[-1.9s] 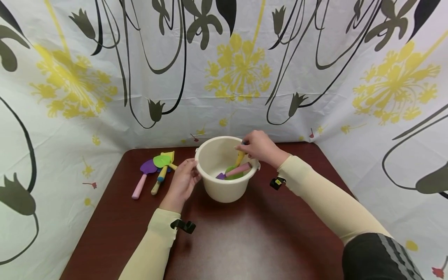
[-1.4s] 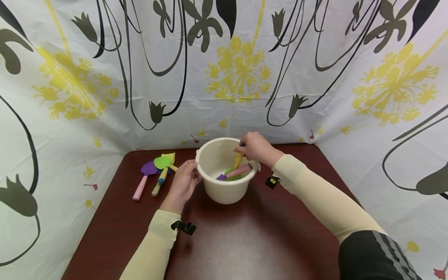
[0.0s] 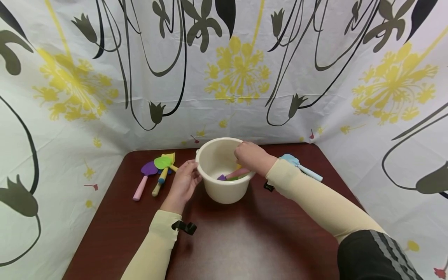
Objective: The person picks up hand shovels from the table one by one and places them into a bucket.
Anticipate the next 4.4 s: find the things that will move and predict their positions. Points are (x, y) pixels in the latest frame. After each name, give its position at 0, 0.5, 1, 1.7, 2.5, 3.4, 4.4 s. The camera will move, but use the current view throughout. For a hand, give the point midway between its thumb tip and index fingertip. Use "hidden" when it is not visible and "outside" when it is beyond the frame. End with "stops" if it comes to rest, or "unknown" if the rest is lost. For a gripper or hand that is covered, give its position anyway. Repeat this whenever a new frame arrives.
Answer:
right hand: (243, 164) (241, 168) (244, 162) (243, 159) (280, 156) (315, 170) (316, 176)

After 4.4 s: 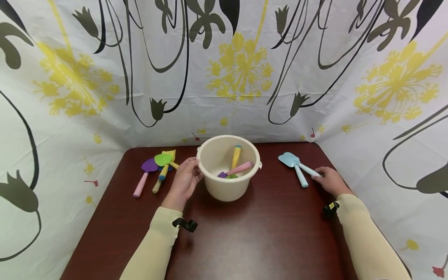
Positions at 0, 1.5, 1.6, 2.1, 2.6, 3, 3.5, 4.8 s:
light blue toy garden fork: (299, 165) (300, 159) (300, 158) (298, 157) (296, 155) (295, 154) (294, 149) (287, 127)
right hand: (317, 175) (320, 163) (320, 161) (319, 159) (317, 155) (315, 152) (314, 146) (306, 122)

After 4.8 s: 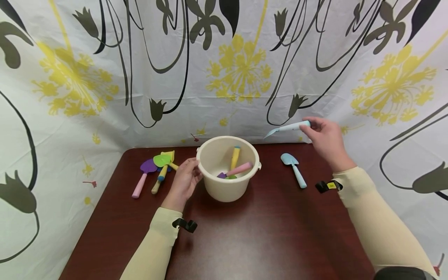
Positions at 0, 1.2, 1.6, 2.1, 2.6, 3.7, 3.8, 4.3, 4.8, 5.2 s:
light blue toy garden fork: (287, 128) (253, 125) (243, 130) (241, 136) (233, 145) (232, 156) (232, 156) (232, 157) (230, 158) (223, 166)
right hand: (304, 123) (270, 116) (256, 122) (249, 127) (240, 133) (230, 142) (230, 144) stops

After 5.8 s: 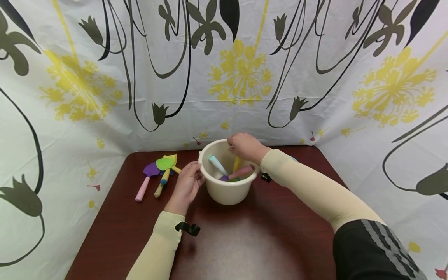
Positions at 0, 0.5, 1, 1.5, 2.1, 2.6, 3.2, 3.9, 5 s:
right hand: (234, 149) (262, 139) (293, 155) (305, 179) (307, 186) (310, 185) (314, 178) (316, 172) (315, 161)

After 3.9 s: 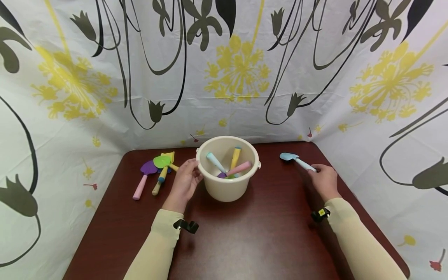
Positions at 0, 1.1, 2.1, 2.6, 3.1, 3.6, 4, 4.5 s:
light blue toy shovel: (299, 162) (295, 159) (293, 142) (286, 136) (266, 140) (248, 145) (234, 151) (226, 155)
right hand: (314, 168) (313, 158) (315, 141) (309, 133) (291, 134) (268, 138) (252, 143) (242, 147)

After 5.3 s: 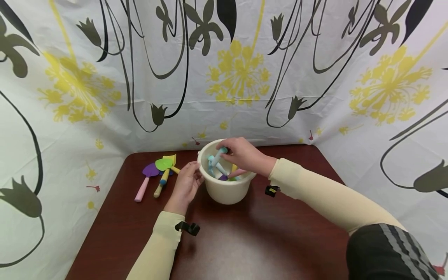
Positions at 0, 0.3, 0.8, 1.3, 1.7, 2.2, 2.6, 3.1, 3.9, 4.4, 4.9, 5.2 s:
light blue toy shovel: (216, 159) (214, 162) (211, 161) (209, 162) (208, 166) (208, 172) (207, 172) (227, 176) stops
right hand: (222, 154) (218, 157) (214, 158) (211, 161) (210, 166) (211, 173) (212, 174) (239, 147) (260, 151) (258, 150) stops

